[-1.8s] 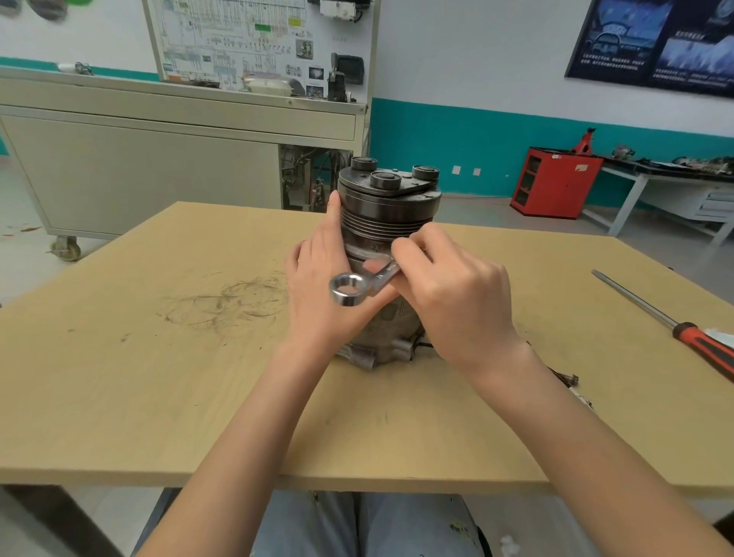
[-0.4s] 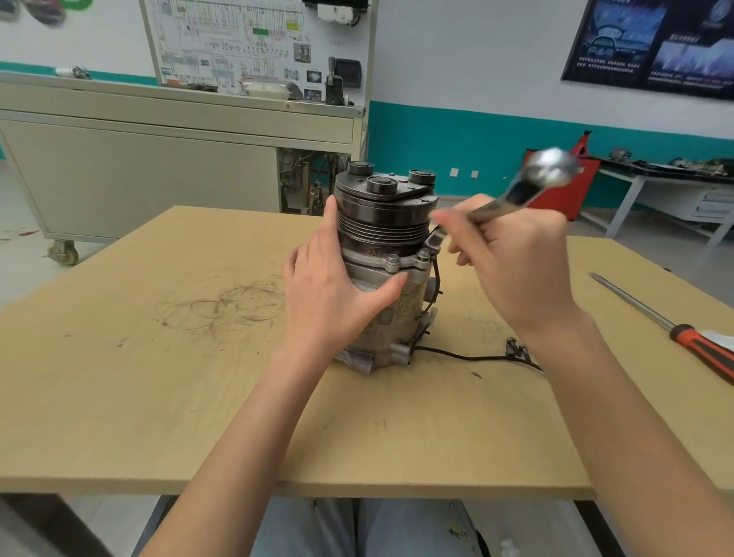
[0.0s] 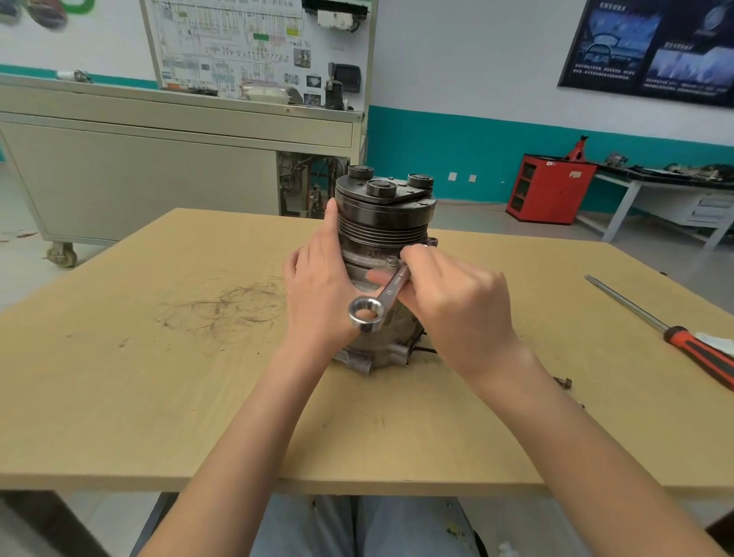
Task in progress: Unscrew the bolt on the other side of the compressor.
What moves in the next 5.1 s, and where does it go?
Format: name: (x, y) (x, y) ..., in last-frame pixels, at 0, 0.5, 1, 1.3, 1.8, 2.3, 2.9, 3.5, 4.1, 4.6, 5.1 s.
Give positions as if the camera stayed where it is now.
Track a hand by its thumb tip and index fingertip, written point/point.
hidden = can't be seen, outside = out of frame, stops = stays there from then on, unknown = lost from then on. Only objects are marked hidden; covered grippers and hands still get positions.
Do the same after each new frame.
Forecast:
silver offset ring wrench: (396, 283) (498, 233) (513, 200) (427, 215) (521, 258) (506, 211) (435, 235) (398, 283) (472, 228) (516, 202) (423, 277)
left hand: (388, 268)/(326, 190) (404, 271)/(329, 196) (402, 270)/(330, 195) (401, 270)/(331, 198) (403, 270)/(330, 195) (402, 271)/(331, 195) (404, 269)/(330, 195) (386, 261)/(330, 192) (406, 273)/(333, 197) stops
right hand: (374, 261)/(415, 271) (487, 220)/(460, 233) (486, 180)/(464, 218) (394, 224)/(434, 242) (474, 230)/(457, 245) (498, 188)/(466, 212) (396, 238)/(439, 254) (386, 248)/(419, 269) (461, 211)/(449, 224) (468, 202)/(461, 202) (410, 253)/(423, 258)

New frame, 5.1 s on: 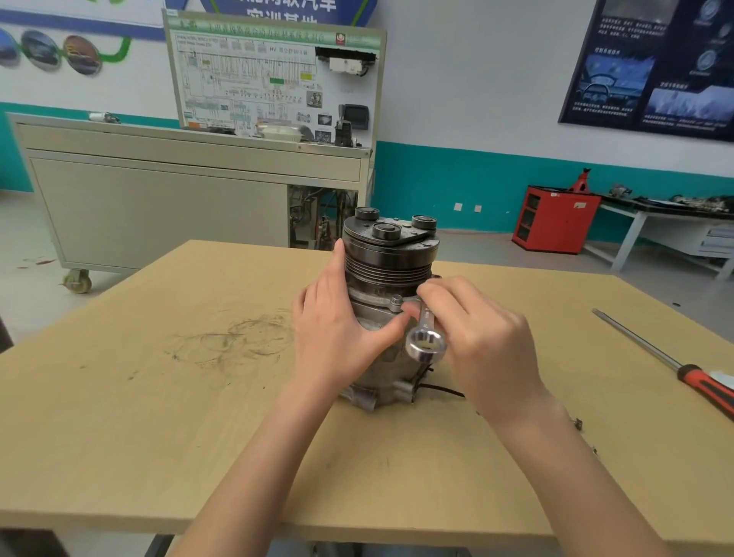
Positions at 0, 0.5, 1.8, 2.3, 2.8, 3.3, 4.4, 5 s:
silver offset ring wrench: (427, 317) (387, 331) (417, 333) (514, 315) (546, 263) (425, 315) (503, 280) (461, 323)
left hand: (413, 311)/(341, 236) (387, 304)/(338, 237) (411, 309)/(339, 241) stops
right hand: (414, 294)/(427, 298) (394, 295)/(410, 295) (414, 300)/(422, 291) (469, 286)/(446, 286) (529, 245)/(499, 255) (407, 297)/(422, 288) (461, 260)/(451, 265) (422, 292)/(426, 291)

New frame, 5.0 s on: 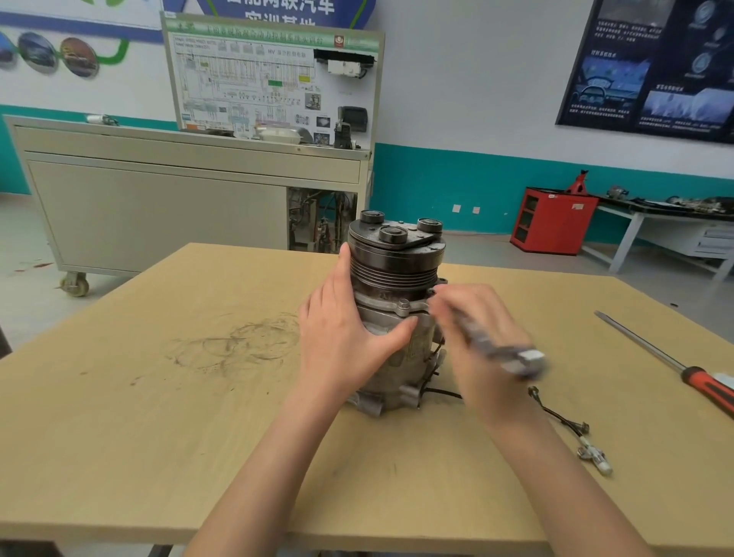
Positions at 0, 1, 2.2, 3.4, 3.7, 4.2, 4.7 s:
silver offset ring wrench: (470, 328) (461, 339) (479, 336) (443, 287) (462, 275) (438, 280) (462, 261)
right hand: (431, 297)/(434, 295) (433, 303)/(441, 301) (442, 310)/(445, 302) (425, 286)/(433, 284) (431, 289)/(430, 293) (417, 284)/(429, 287) (434, 267)/(427, 274)

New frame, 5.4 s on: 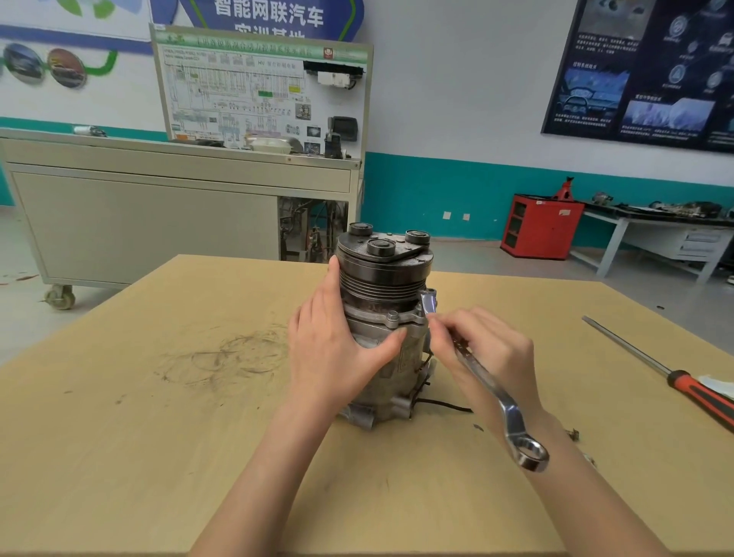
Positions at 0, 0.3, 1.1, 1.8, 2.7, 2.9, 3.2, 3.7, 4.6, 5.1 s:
silver offset ring wrench: (473, 364) (441, 374) (475, 301) (425, 376) (412, 383) (412, 382) (431, 386) (467, 304) (411, 382) (472, 313)
right hand: (437, 314)/(438, 330) (424, 320)/(424, 341) (455, 294)/(441, 296) (403, 329)/(413, 340) (410, 344)/(415, 351) (410, 342)/(415, 350) (410, 341)/(412, 341) (447, 301)/(430, 299) (411, 335)/(422, 351) (451, 306)/(435, 304)

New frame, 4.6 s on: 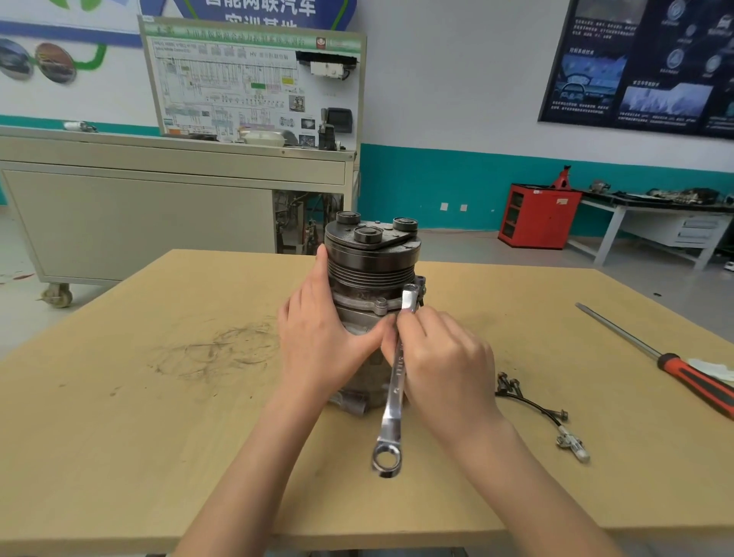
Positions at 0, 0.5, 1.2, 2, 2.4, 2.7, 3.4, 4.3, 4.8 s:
silver offset ring wrench: (399, 368) (460, 298) (454, 352) (489, 324) (458, 287) (505, 259) (413, 367) (453, 291) (523, 256)
right hand: (399, 321)/(410, 336) (439, 291)/(424, 290) (415, 296)/(422, 312) (440, 308)/(427, 303) (438, 282)/(423, 285) (476, 235)/(464, 247) (399, 304)/(414, 332) (436, 287)/(426, 289) (472, 238)/(455, 251)

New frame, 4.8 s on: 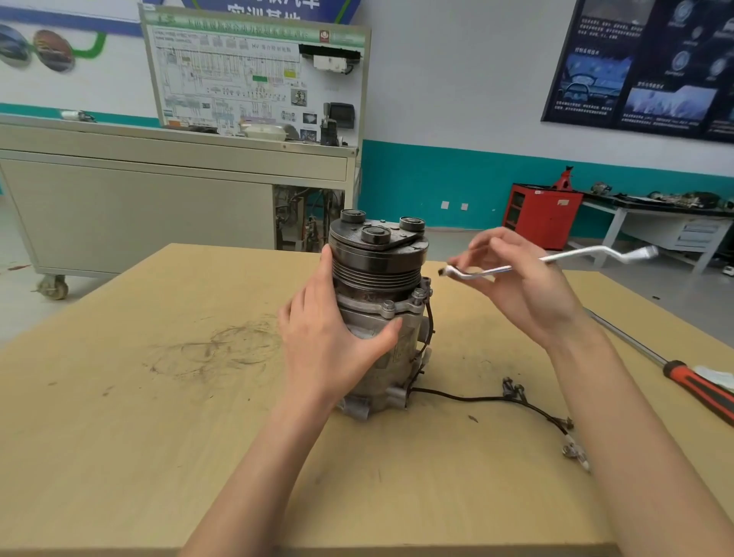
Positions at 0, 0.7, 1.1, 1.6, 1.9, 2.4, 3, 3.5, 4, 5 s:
silver offset ring wrench: (537, 261) (437, 278) (544, 243) (451, 361) (404, 369) (473, 296) (508, 277) (416, 323) (517, 290) (426, 322)
right hand: (483, 240)/(466, 254) (410, 291)/(407, 284) (514, 190)/(461, 234) (417, 308)/(428, 323) (396, 317)/(408, 344) (452, 287)/(436, 281) (447, 275)/(446, 274) (404, 297)/(421, 300) (475, 282)/(456, 279) (405, 301)/(423, 301)

